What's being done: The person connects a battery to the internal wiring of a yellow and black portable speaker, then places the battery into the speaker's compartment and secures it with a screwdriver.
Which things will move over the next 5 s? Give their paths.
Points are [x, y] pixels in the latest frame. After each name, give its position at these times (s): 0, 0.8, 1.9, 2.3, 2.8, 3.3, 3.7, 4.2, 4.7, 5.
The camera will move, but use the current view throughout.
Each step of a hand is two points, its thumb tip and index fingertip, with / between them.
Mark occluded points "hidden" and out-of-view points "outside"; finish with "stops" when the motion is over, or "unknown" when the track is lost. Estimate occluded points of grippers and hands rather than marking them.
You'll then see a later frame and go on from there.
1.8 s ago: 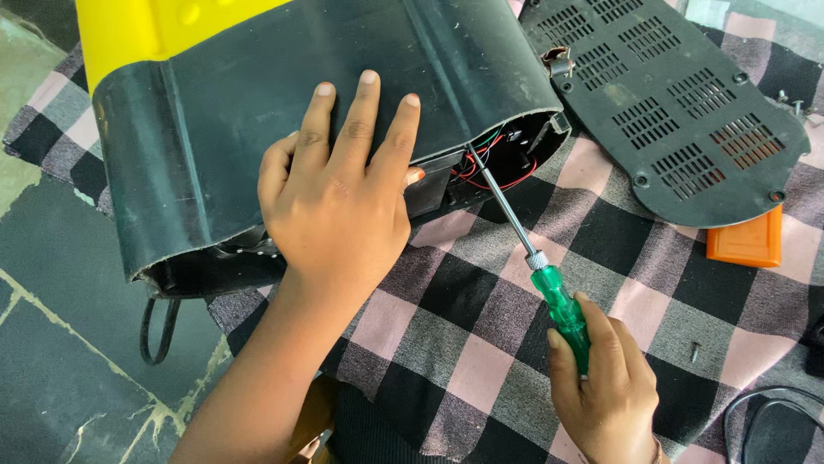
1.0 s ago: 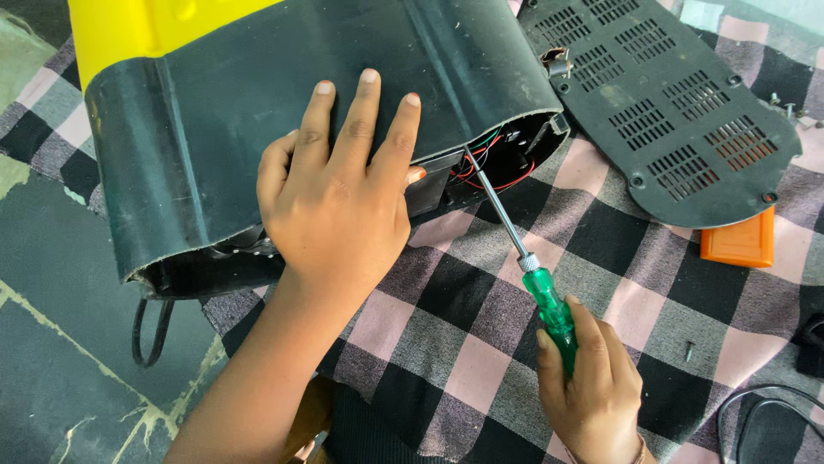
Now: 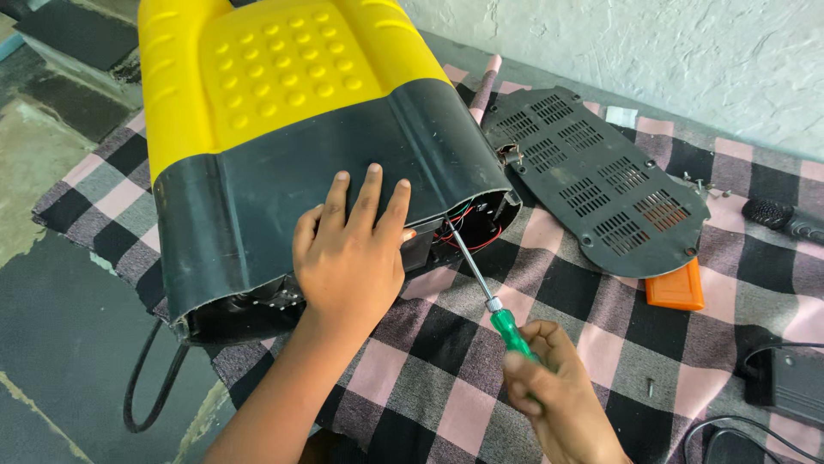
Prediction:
green-handled screwdriver: [494, 305] [511, 300] [509, 299] [506, 298] [503, 303] [491, 311] [503, 302] [502, 297] [507, 292] [498, 299]
right hand: [512, 355]/[516, 335] [525, 343]/[546, 326] [537, 357]/[549, 334] [519, 346]/[540, 324] [521, 353]/[543, 323] [501, 357]/[519, 321] [528, 350]/[553, 312] [522, 357]/[537, 310] [517, 343]/[531, 300] [507, 365]/[510, 321]

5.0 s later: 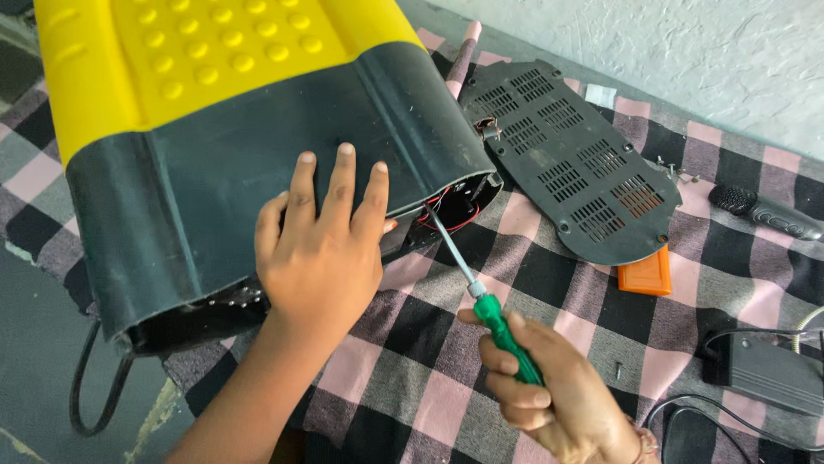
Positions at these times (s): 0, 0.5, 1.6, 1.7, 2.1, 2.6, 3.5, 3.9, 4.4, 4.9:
green-handled screwdriver: [478, 291] [488, 283] [464, 296] [463, 303] [452, 302] [448, 296] [447, 292] [448, 289] [456, 285] [464, 283]
left hand: [390, 212]/[378, 170] [386, 220]/[374, 177] [430, 302]/[447, 288] [448, 298]/[472, 298] [449, 292]/[459, 295] [448, 282]/[463, 285] [447, 288]/[460, 292] [448, 285]/[461, 290] [465, 291]/[463, 286] [462, 290]/[488, 282]
right hand: [488, 359]/[491, 314] [509, 348]/[525, 306] [463, 383]/[474, 343] [459, 387]/[470, 349] [460, 380]/[460, 355] [456, 372]/[471, 344] [457, 347]/[479, 324] [444, 362]/[434, 355] [462, 343]/[487, 310] [481, 336]/[482, 319]

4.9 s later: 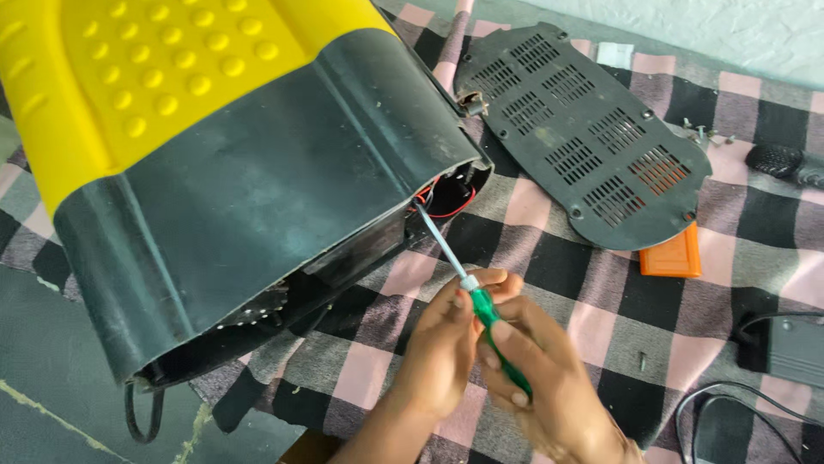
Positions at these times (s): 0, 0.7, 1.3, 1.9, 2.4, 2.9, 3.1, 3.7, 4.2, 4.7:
green-handled screwdriver: [470, 285] [460, 286] [466, 288] [483, 270] [473, 282] [470, 274] [476, 276] [475, 273] [470, 273] [467, 281]
left hand: [464, 298]/[495, 283] [457, 294]/[468, 287] [451, 273]/[472, 275] [471, 267]/[490, 265] [470, 275]/[478, 278] [468, 282]/[486, 258] [472, 288]/[481, 271] [474, 286]/[493, 266] [469, 296]/[501, 263] [479, 294]/[492, 278]
right hand: [490, 340]/[493, 319] [480, 349]/[495, 305] [476, 349]/[500, 295] [519, 317]/[509, 296] [490, 350]/[507, 295] [499, 342]/[510, 298] [511, 341]/[511, 307] [517, 334]/[533, 312] [520, 326]/[507, 330] [506, 337]/[499, 331]

